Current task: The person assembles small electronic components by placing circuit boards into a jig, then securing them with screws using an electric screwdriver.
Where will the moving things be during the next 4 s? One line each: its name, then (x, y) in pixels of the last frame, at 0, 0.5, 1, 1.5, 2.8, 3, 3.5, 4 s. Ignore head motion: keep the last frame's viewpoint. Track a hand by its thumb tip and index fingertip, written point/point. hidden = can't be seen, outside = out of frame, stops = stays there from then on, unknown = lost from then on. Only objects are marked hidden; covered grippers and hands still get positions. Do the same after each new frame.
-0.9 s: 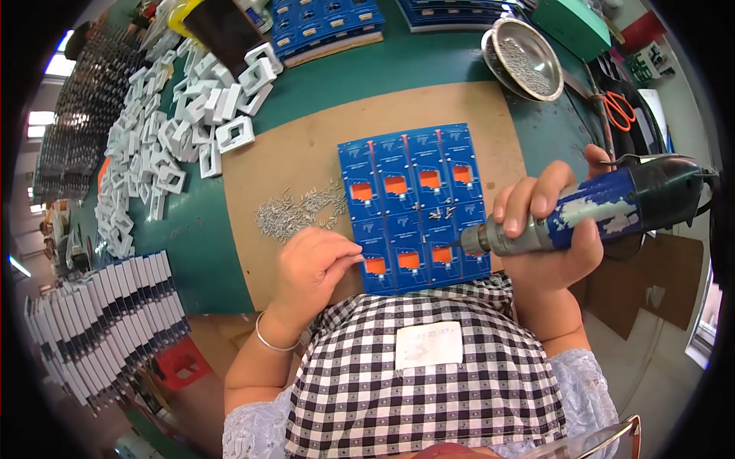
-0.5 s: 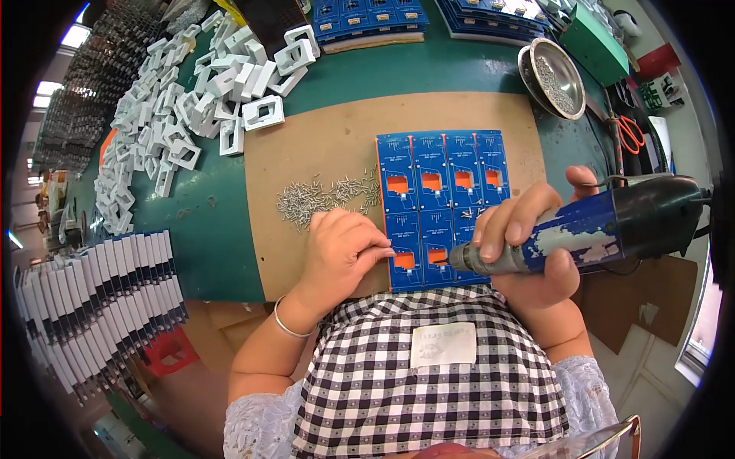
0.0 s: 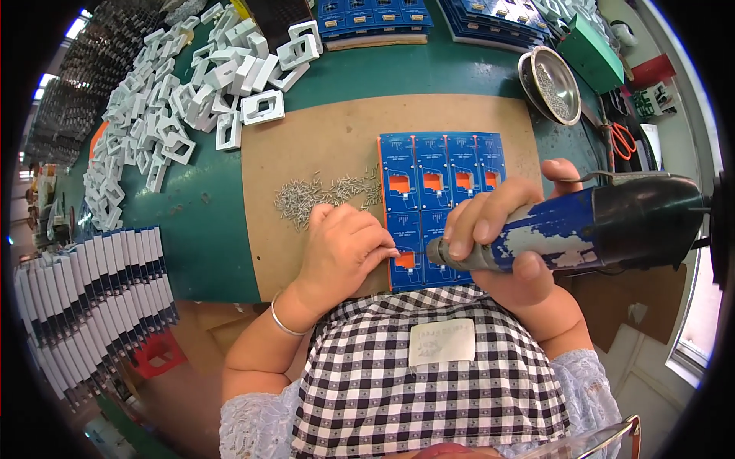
blue and black electric screwdriver: (572, 232) (530, 243) (507, 253) (571, 190) (594, 222) (590, 225) (568, 248) (546, 261)
left hand: (391, 252)/(383, 245) (394, 251)/(387, 244) (396, 254)/(392, 238) (392, 254)/(388, 239) (405, 250)/(409, 243) (407, 247)/(409, 241) (410, 250)/(410, 238) (413, 250)/(410, 237)
right hand: (518, 266)/(531, 138) (423, 285)/(443, 192) (391, 275)/(403, 197) (580, 205)/(566, 129) (581, 233)/(577, 144) (572, 246)/(572, 146) (473, 278)/(492, 200) (428, 279)/(461, 197)

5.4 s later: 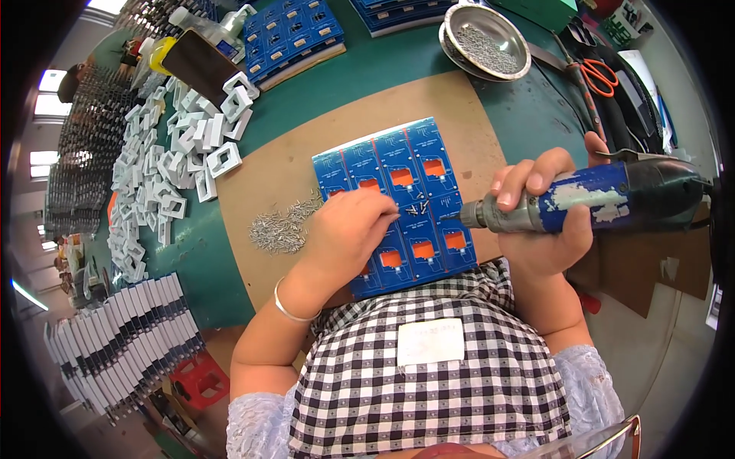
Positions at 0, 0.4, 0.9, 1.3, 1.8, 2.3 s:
blue and black electric screwdriver: (591, 197) (568, 200) (546, 224) (526, 244) (487, 261) (572, 196)
small silver screw: (399, 212) (399, 243) (407, 242) (408, 242) hidden hidden
left hand: (392, 220)/(389, 214) (386, 250)/(389, 240) (399, 247)/(396, 237) (401, 248)/(398, 236) (392, 241)/(394, 225) (400, 219)/(402, 212)
right hand: (590, 213)/(585, 122) (552, 223)/(548, 113) (458, 279)/(486, 155) (415, 275)/(443, 168) (383, 275)/(393, 198) (551, 211)/(551, 135)

